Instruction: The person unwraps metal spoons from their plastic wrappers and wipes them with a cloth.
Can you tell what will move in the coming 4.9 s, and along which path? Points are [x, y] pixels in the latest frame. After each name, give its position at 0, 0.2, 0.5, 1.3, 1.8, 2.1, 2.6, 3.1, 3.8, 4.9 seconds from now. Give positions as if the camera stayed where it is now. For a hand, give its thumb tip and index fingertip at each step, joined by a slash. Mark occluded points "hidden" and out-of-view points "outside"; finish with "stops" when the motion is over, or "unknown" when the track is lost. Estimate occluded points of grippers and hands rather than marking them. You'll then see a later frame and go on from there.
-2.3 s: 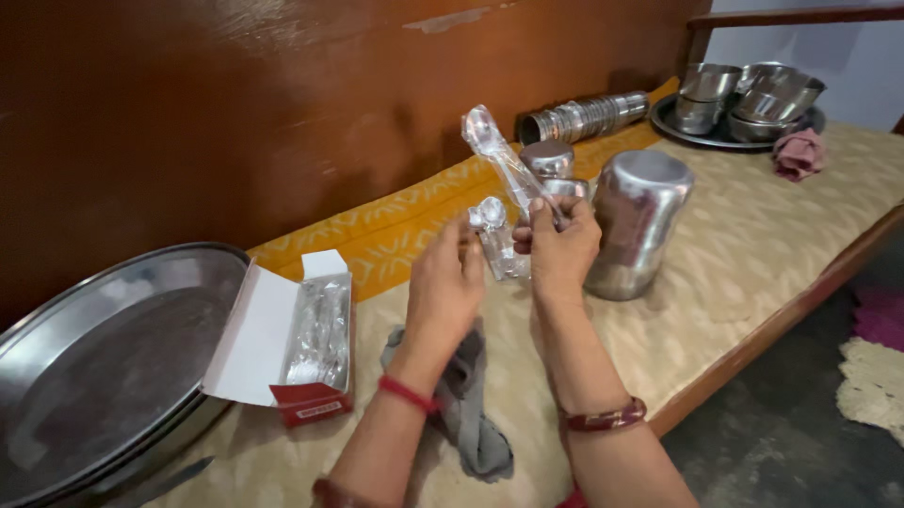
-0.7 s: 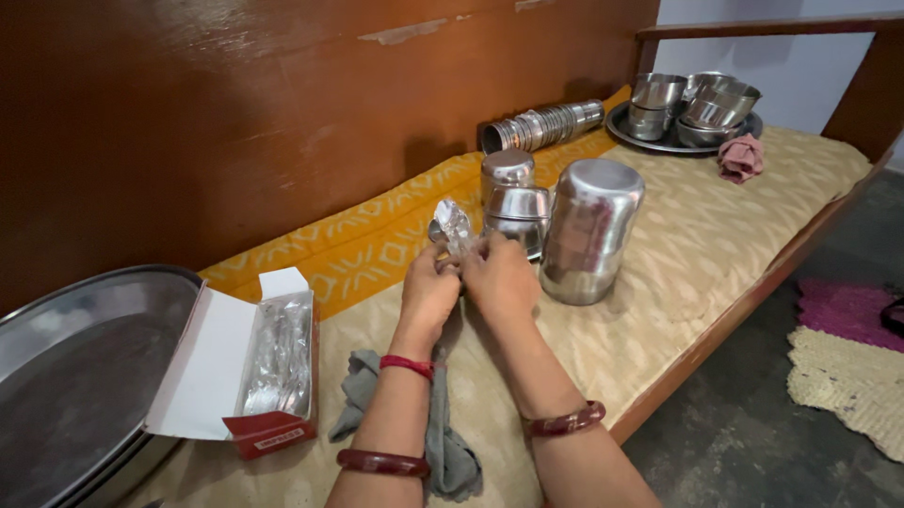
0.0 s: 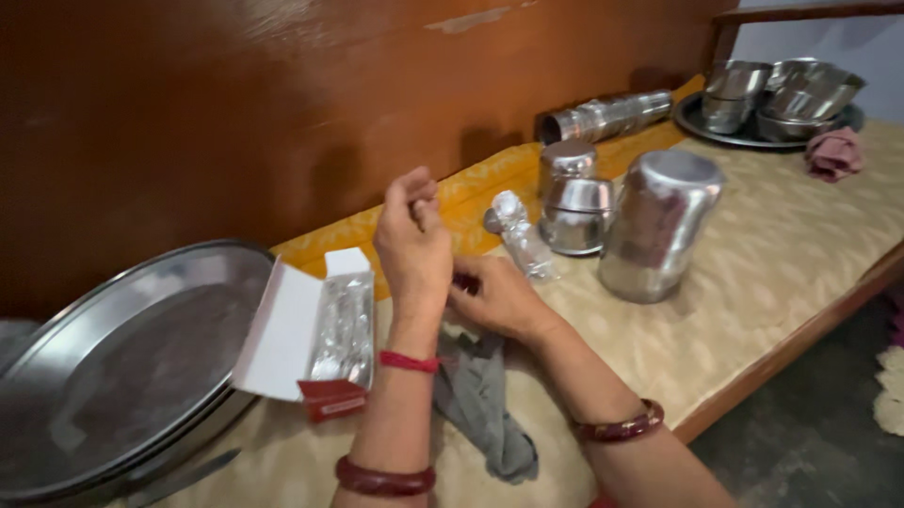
steel spoon: hidden hidden hidden hidden hidden [313, 246] [324, 240] [346, 241] [355, 234] [333, 249]
clear plastic spoon wrapper: hidden hidden hidden hidden hidden [262, 248] [268, 257] [295, 254] [304, 246] [283, 256]
grey cloth: [477, 395] [465, 401] [451, 379] [404, 428] stops
left hand: [420, 207]/[422, 179] [393, 227]/[398, 205] [299, 234]/[307, 221] [349, 320]/[328, 316] [347, 297]/[331, 306] [300, 245]/[312, 252] [237, 222]/[246, 220] [258, 227]/[259, 223] [264, 226]/[265, 217] [278, 234]/[271, 227]
right hand: [444, 288]/[445, 280] [421, 339]/[418, 325] [395, 286]/[400, 296] [365, 315]/[357, 292] [367, 288]/[358, 271] [344, 286]/[336, 268] [384, 270]/[376, 236] [411, 260]/[416, 219] [430, 246]/[429, 223] [408, 263]/[399, 252]

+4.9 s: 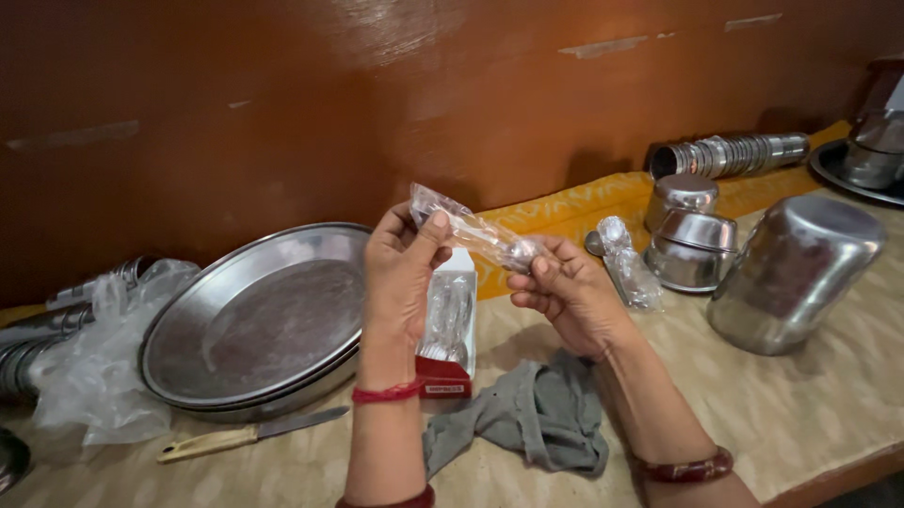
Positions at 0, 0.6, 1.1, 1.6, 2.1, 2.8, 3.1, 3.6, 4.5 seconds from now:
steel spoon: [477, 237] [475, 232] [470, 228] [413, 210] [422, 191] [390, 189] [534, 225] [558, 244] [592, 270]
clear plastic spoon wrapper: [475, 231] [495, 238] [491, 235] [524, 230] [568, 195] [456, 289] stops
grey cloth: [531, 413] [531, 413] [531, 413] [531, 413] [531, 413] [531, 413] [531, 413] [531, 413] [557, 409]
left hand: [440, 215]/[433, 208] [495, 235]/[493, 239] [424, 201]/[443, 206] [351, 183]/[369, 182] [436, 185]/[424, 177] [401, 172]/[389, 163] [538, 222]/[534, 208] [584, 281]/[587, 263] [554, 381]/[520, 359]
right hand: [541, 262]/[531, 250] [540, 263]/[538, 259] [543, 258]/[534, 246] [584, 242]/[582, 242] [601, 254]/[601, 235] [488, 292]/[481, 305] [569, 234]/[527, 265] [579, 250]/[555, 255] [592, 268]/[602, 244]

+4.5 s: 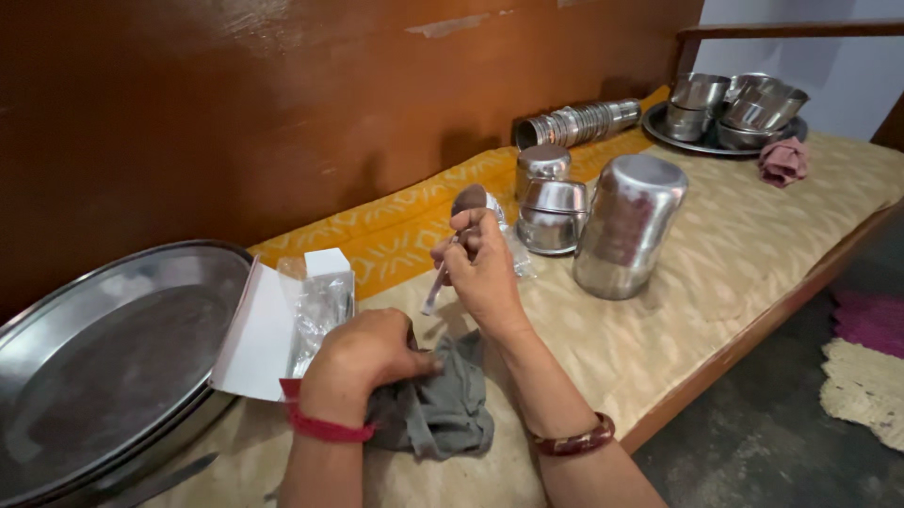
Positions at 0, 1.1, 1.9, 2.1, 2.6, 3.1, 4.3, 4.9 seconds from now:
steel spoon: [452, 251] [472, 251] [451, 260] [443, 267] [462, 250] [488, 250] [475, 255] [477, 247]
grey cloth: [435, 398] [416, 299] [403, 296] [376, 292] [385, 293] [439, 335] [412, 331] [439, 325]
left hand: [432, 369]/[399, 354] [334, 212]/[359, 207] [308, 204]/[335, 200] [272, 199]/[306, 197] [271, 206]/[294, 200] [442, 261]/[447, 272] [389, 218]/[384, 217] [428, 272]/[441, 275]
right hand: [452, 250]/[457, 224] [460, 224]/[444, 214] [438, 254]/[434, 276] [428, 255]/[405, 273] [429, 258]/[422, 237] [464, 234]/[464, 209] [443, 242]/[436, 237] [440, 242]/[449, 244]

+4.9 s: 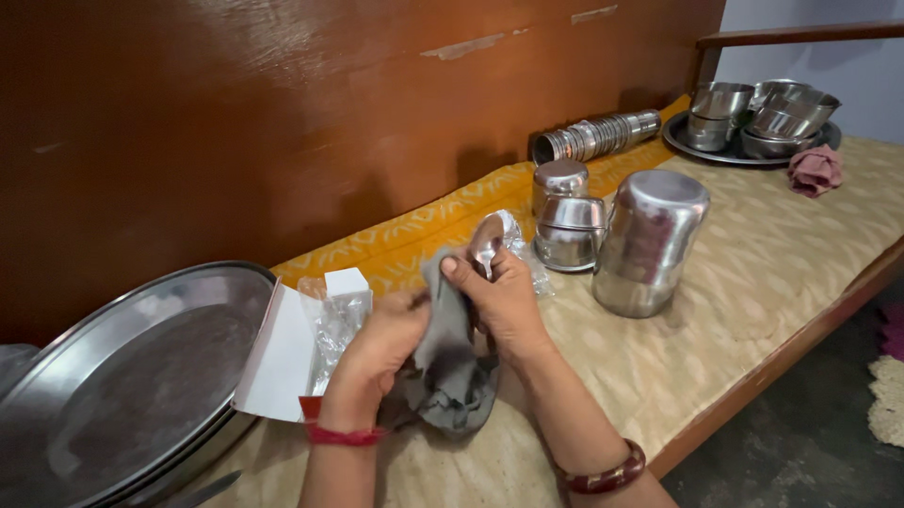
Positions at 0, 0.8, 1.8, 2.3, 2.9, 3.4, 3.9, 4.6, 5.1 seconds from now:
steel spoon: [486, 268] [487, 281] [468, 291] [477, 281] [495, 270] [494, 272] [487, 270] stops
grey cloth: [449, 346] [434, 332] [454, 331] stops
left hand: [438, 294]/[452, 296] [415, 281]/[423, 278] [463, 292]/[473, 283] [456, 311]/[471, 304] [453, 317]/[471, 305] [458, 314]/[471, 301] [446, 306]/[455, 286] stops
right hand: [449, 264]/[458, 266] [504, 232]/[480, 229] [477, 244]/[456, 243] [489, 240]/[468, 242] [521, 232]/[497, 231] [515, 235]/[493, 238] [514, 234]/[493, 236] [503, 235]/[482, 243] [511, 232]/[489, 238]

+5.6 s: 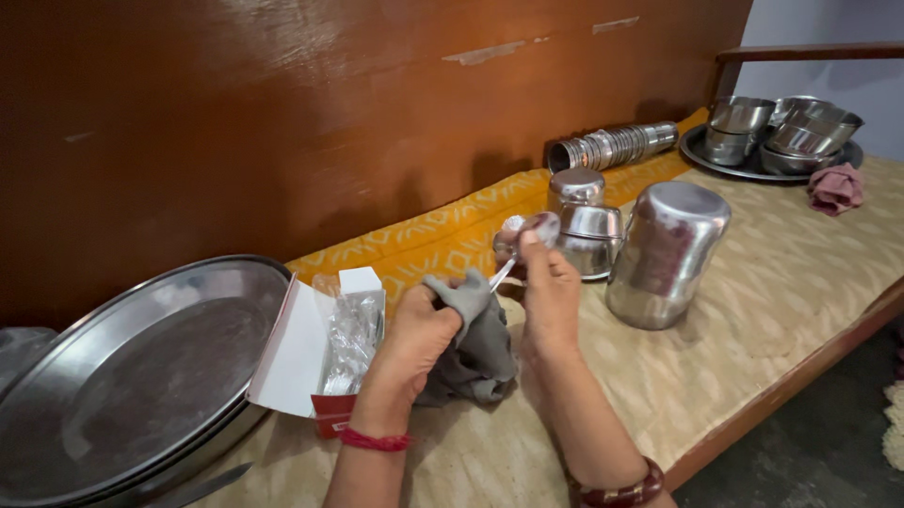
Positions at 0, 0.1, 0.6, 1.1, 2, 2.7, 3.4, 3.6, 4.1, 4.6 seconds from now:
steel spoon: [503, 274] [484, 274] [492, 279] [492, 274] [492, 275] [519, 271] [487, 273] [500, 273] [512, 270] [499, 277]
left hand: [470, 300]/[478, 289] [466, 296]/[472, 287] [468, 300]/[477, 292] [467, 287]/[473, 287] [468, 298]/[477, 290] [457, 313]/[466, 291] [457, 316]/[476, 298] [462, 317]/[482, 299] stops
right hand: [531, 237]/[508, 243] [500, 251]/[477, 255] [506, 246]/[487, 256] [511, 244]/[488, 249] [509, 247]/[487, 252] [554, 236]/[528, 240] [504, 249]/[486, 257] [519, 247]/[497, 256] [538, 241]/[514, 249] [514, 249]/[492, 258]

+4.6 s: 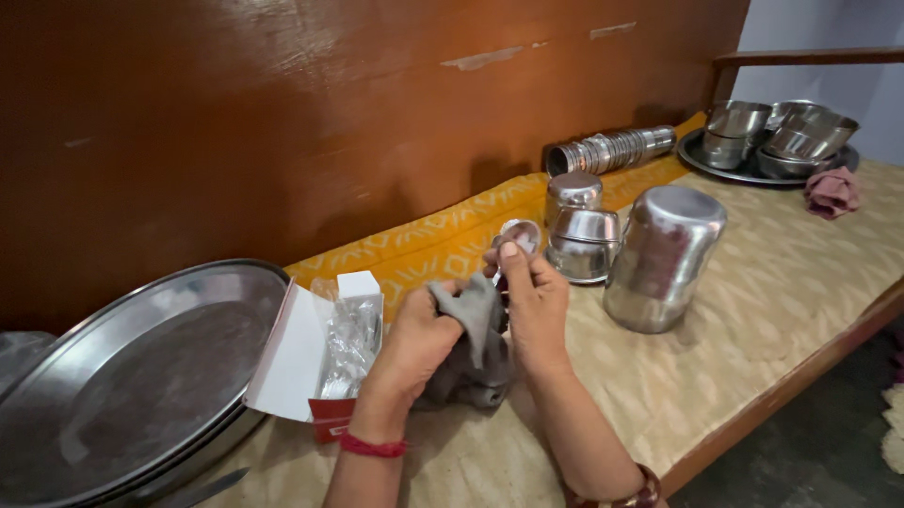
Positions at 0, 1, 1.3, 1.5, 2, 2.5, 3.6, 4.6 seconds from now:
steel spoon: [497, 278] [482, 265] [517, 275] [485, 264] [489, 269] [494, 279] [485, 268] [560, 267]
left hand: [463, 317]/[485, 293] [455, 317]/[476, 298] [460, 323]/[482, 302] [455, 320]/[479, 299] [457, 318]/[475, 305] [459, 318]/[480, 301] [459, 320]/[480, 304] [447, 291]/[460, 291]
right hand: [512, 250]/[490, 260] [482, 264]/[465, 275] [551, 245]/[524, 251] [489, 260]/[472, 277] [499, 256]/[479, 270] [507, 254]/[487, 268] [493, 256]/[475, 274] [607, 251]/[574, 251]

